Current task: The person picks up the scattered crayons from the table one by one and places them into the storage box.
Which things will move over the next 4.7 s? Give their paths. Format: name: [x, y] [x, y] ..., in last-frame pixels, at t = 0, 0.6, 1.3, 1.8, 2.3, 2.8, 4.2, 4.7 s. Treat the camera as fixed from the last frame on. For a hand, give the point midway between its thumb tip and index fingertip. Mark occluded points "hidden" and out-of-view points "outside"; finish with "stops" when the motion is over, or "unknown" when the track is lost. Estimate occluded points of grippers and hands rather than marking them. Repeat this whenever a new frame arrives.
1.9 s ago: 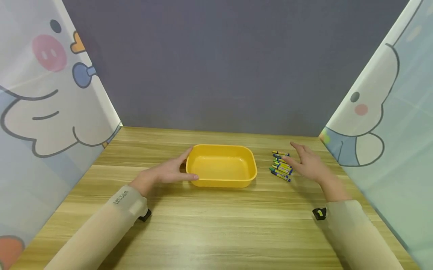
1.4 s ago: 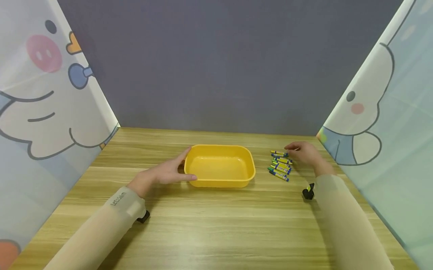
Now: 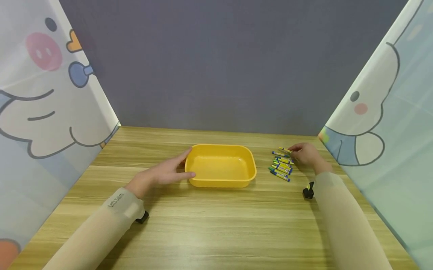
yellow crayon: [286, 150] [255, 141] [214, 151] [206, 151] [205, 158] stops
right hand: [293, 153] [260, 144] [218, 152] [208, 151] [207, 159] [208, 164] [207, 161] [214, 147]

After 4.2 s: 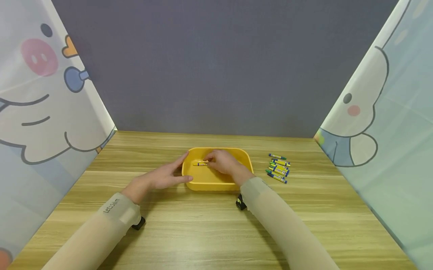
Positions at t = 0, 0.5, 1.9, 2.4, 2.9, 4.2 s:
dark teal crayon: [277, 157] [277, 157] [277, 157] [267, 145] [235, 144] [201, 167]
right hand: [204, 164] [211, 150] [283, 157] [272, 146] [241, 146] [202, 167]

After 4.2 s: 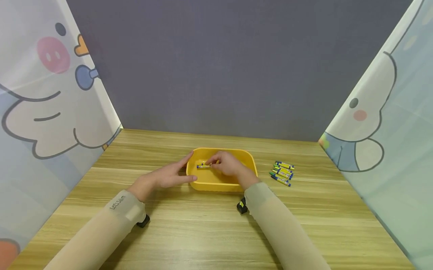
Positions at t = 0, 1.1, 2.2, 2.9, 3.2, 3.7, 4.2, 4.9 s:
dark blue crayon: [281, 181] [281, 181] [281, 181] [281, 181] [281, 183] [277, 178] [250, 163] [211, 164]
right hand: [207, 167] [207, 170] [265, 167] [288, 187] [289, 188] [285, 181] [258, 166] [216, 166]

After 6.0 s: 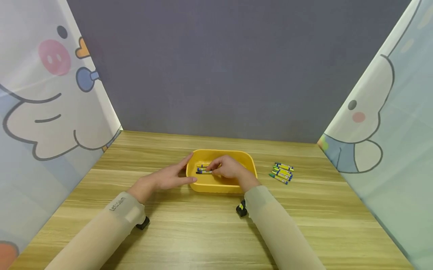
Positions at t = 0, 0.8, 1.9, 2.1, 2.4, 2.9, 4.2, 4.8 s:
green crayon: [278, 178] [278, 178] [278, 178] [278, 178] [278, 178] [278, 178] [268, 162] [233, 161]
right hand: [208, 175] [207, 174] [209, 158] [224, 151] [262, 151] [284, 179] [274, 166] [238, 164]

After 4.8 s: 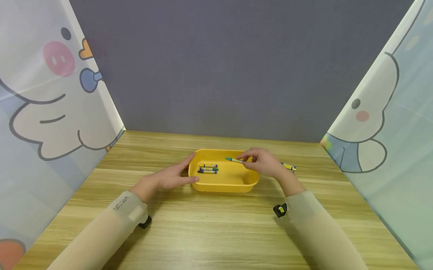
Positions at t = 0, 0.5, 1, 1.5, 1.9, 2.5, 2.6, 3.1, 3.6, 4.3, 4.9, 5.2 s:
green crayon: [235, 160] [211, 167] [204, 172] [206, 176] stops
blue crayon: [285, 164] [285, 164] [285, 164] [285, 164] [285, 164] [285, 164] [285, 164] [285, 164] [285, 164] [296, 167] [285, 156] [266, 152]
right hand: [240, 164] [216, 170] [207, 175] [209, 179] [209, 179] [208, 171] [210, 166] [263, 152] [293, 164] [305, 170] [292, 159] [273, 155]

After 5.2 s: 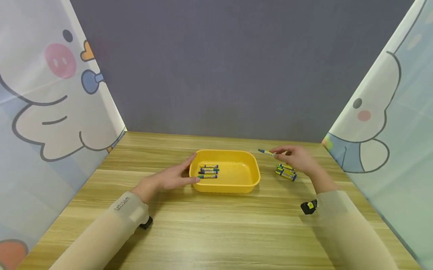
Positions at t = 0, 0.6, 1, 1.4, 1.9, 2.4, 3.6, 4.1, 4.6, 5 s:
blue crayon: [267, 152] [226, 163] [209, 169] [208, 171] [209, 174] stops
right hand: [274, 156] [232, 166] [213, 172] [210, 173] [212, 176] [212, 176] [279, 161] [295, 168] [297, 170] [294, 164]

